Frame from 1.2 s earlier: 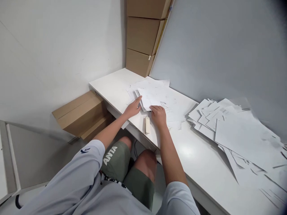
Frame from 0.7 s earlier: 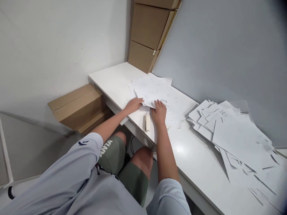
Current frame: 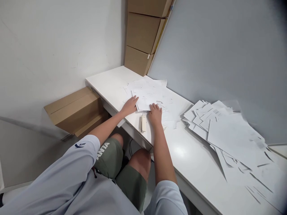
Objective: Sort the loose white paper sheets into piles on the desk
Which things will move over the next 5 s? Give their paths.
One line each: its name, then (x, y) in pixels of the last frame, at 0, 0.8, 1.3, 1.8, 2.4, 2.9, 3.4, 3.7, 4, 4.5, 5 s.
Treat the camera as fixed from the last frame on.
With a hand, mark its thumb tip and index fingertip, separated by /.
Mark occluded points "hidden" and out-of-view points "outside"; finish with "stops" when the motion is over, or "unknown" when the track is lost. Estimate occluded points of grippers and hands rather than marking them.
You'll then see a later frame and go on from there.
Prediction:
white paper sheets with faint print: (147, 97) (148, 98) (154, 98) (156, 101) (163, 101) (150, 152) (147, 149) (150, 140) (150, 138) (149, 141) (245, 135)
left hand: (137, 106)/(138, 97) (134, 105)/(140, 98) (138, 104)/(144, 95) (139, 103)/(139, 94) (137, 99)/(138, 101) (138, 98)/(138, 101) (136, 98)/(137, 102) (139, 101)/(141, 102) (158, 118)/(160, 116) (162, 126)/(167, 126) (138, 109)/(139, 104)
right hand: (152, 112)/(149, 105) (156, 108)/(163, 98) (156, 105)/(158, 100) (160, 109)/(162, 106) (173, 111)/(175, 108) (165, 157)/(169, 147) (163, 151)/(165, 140) (165, 149)/(167, 139) (165, 147)/(168, 140) (166, 147)/(168, 140) (254, 145)/(249, 140)

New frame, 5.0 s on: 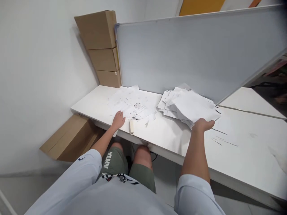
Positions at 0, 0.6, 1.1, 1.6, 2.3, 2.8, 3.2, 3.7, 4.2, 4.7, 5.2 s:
white paper sheets with printed table: hidden hidden (125, 110) (127, 110) (130, 109) (141, 110) (144, 111) (144, 113) (147, 112) (147, 124) (158, 129)
left hand: (124, 118)/(123, 113) (126, 119)/(125, 113) (122, 106)/(116, 102) unknown
right hand: (200, 112)/(199, 110) (174, 137)/(180, 133) (151, 126)/(153, 122) (152, 126)/(153, 122) (152, 126)/(154, 122) (147, 122)/(153, 115) (149, 120)/(154, 114) (150, 124)/(147, 119) (150, 128)/(144, 123) (158, 127)/(165, 121) (171, 131)/(177, 121)

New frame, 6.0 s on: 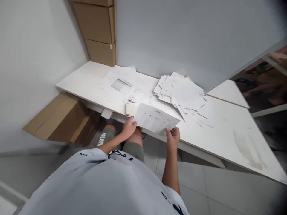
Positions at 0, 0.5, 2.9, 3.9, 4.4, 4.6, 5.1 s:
white paper sheets with printed table: (156, 119) (133, 128) (132, 119) (136, 118) (137, 120) (136, 121) (135, 118)
left hand: (135, 121)/(136, 120) (119, 133)/(118, 133) (118, 121)/(114, 117) (142, 105)/(142, 103) (143, 106)/(143, 106) (142, 105)/(143, 105) (121, 104)/(122, 103)
right hand: (166, 127)/(168, 126) (146, 129)/(147, 125) (127, 131)/(128, 123) unknown

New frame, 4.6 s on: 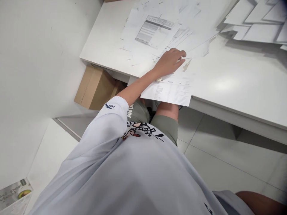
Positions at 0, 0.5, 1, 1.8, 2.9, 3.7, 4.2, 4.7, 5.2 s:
white paper sheets with printed table: (169, 88) (167, 84) (224, 80) outside stops
paper form with gray printed blocks: (153, 32) (153, 32) (153, 32) (147, 47) (101, 60) (102, 66) (153, 81) (224, 72) (227, 71)
loose stack of blank white sheets: hidden hidden (132, 24) (124, 38) (121, 57) (116, 51) stops
cream stapler: (160, 76) (156, 72) stops
left hand: (183, 60)/(185, 60) (146, 65)/(147, 63) (130, 83)/(128, 77) (144, 51)/(138, 45) (96, 66)/(92, 68) (97, 71)/(97, 70) (143, 97)/(150, 98) (185, 69)/(187, 65) (183, 74)/(184, 66)

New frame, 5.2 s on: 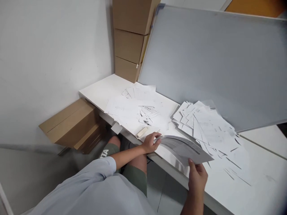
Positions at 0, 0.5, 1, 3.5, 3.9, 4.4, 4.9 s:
paper form with gray printed blocks: (185, 149) (135, 162) (145, 150) (215, 127) stops
white sheet with small text block: hidden hidden hidden (118, 115) (135, 153) (181, 202) (193, 188)
white sheet with sparse print: hidden hidden hidden hidden hidden (120, 113) (117, 105)
left hand: (162, 141)/(162, 136) (126, 134)/(126, 130) (148, 134)/(151, 129) (104, 123)/(109, 121) (124, 167)/(130, 167) (110, 122)/(116, 116) (108, 104)/(111, 100)
right hand: (191, 160)/(192, 159) (151, 170)/(150, 165) (157, 165)/(156, 161) (149, 191)/(149, 185) (130, 179)/(134, 164) (162, 196)/(170, 191) (174, 182)/(181, 180)

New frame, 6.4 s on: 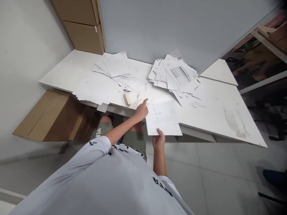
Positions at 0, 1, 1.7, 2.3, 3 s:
white sheet with small text block: (166, 128) (170, 110) (163, 101) (135, 124) (135, 108)
white sheet with sparse print: (162, 113) (171, 106) (164, 99) (135, 123) (135, 107)
left hand: (145, 107)/(147, 99) (161, 105)/(160, 103) (153, 98)/(149, 95) (121, 120)/(115, 111) (136, 97)/(134, 92)
right hand: (158, 128)/(159, 122) (176, 118)/(179, 114) (172, 105)/(173, 101) (147, 127)/(146, 126) (145, 109)/(145, 110)

